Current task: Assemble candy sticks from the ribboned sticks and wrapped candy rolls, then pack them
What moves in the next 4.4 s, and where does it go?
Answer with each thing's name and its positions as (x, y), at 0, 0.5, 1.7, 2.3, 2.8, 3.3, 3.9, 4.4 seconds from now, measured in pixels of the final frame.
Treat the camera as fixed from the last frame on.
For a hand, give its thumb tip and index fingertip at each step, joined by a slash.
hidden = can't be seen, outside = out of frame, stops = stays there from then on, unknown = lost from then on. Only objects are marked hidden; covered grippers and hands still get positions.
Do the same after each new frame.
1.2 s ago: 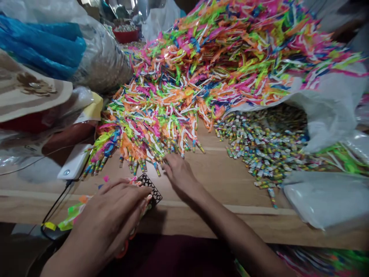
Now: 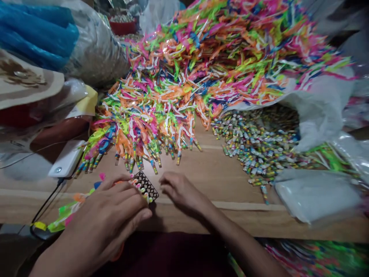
black holder filled with colorful candy sticks: (133, 200) (124, 205) (124, 205) (124, 205) (129, 207) (125, 206) stops
left hand: (149, 214)/(145, 218) (110, 201)/(122, 172) (132, 174)/(138, 158) (133, 175)/(139, 155) (143, 184)/(152, 173) (131, 180)/(148, 161) (144, 182)/(153, 163) (132, 181)/(151, 165)
right hand: (164, 183)/(161, 185) (177, 156)/(180, 151) (151, 152)/(149, 145) (147, 174)/(143, 179) unknown

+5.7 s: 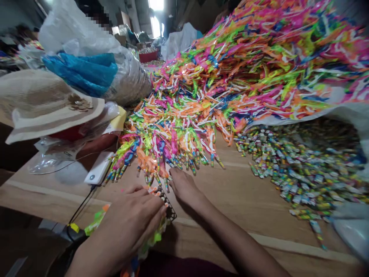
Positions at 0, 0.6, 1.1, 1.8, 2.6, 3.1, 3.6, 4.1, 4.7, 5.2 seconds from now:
black holder filled with colorful candy sticks: (150, 227) (149, 228) (120, 208) (120, 208) (113, 210) (180, 210) (188, 213) (197, 216) stops
clear plastic bag: hidden hidden hidden hidden hidden hidden outside outside (265, 118) (239, 124)
pink ribboned candy stick: hidden (167, 173) (167, 173) (172, 190) hidden hidden hidden hidden hidden hidden
left hand: (165, 207)/(157, 223) (163, 200)/(168, 198) (175, 230)/(181, 213) (163, 208)/(179, 196) (178, 225)/(177, 215) outside unknown
right hand: (173, 182)/(169, 178) (174, 205)/(170, 206) (167, 215)/(163, 218) (190, 204)/(188, 204) (163, 227)/(159, 219) (250, 231)/(246, 229) outside outside (333, 70)/(303, 97) (292, 103)/(293, 110)

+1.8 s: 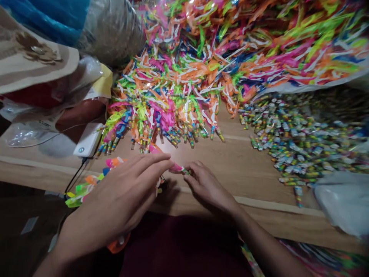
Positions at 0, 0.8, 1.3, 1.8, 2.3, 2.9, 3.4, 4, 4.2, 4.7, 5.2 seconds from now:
black holder filled with colorful candy sticks: (110, 181) (101, 184) (176, 181) (184, 183) (193, 185) stops
clear plastic bag: hidden hidden hidden (359, 192) outside (313, 60) (259, 80) (212, 121) (209, 118) (203, 119) (210, 120)
left hand: (158, 181)/(176, 168) (175, 198)/(173, 186) (238, 244)/(269, 254) unknown
right hand: (185, 174)/(183, 174) (159, 194)/(155, 187) (241, 195)/(236, 193) outside/(368, 202) outside unknown

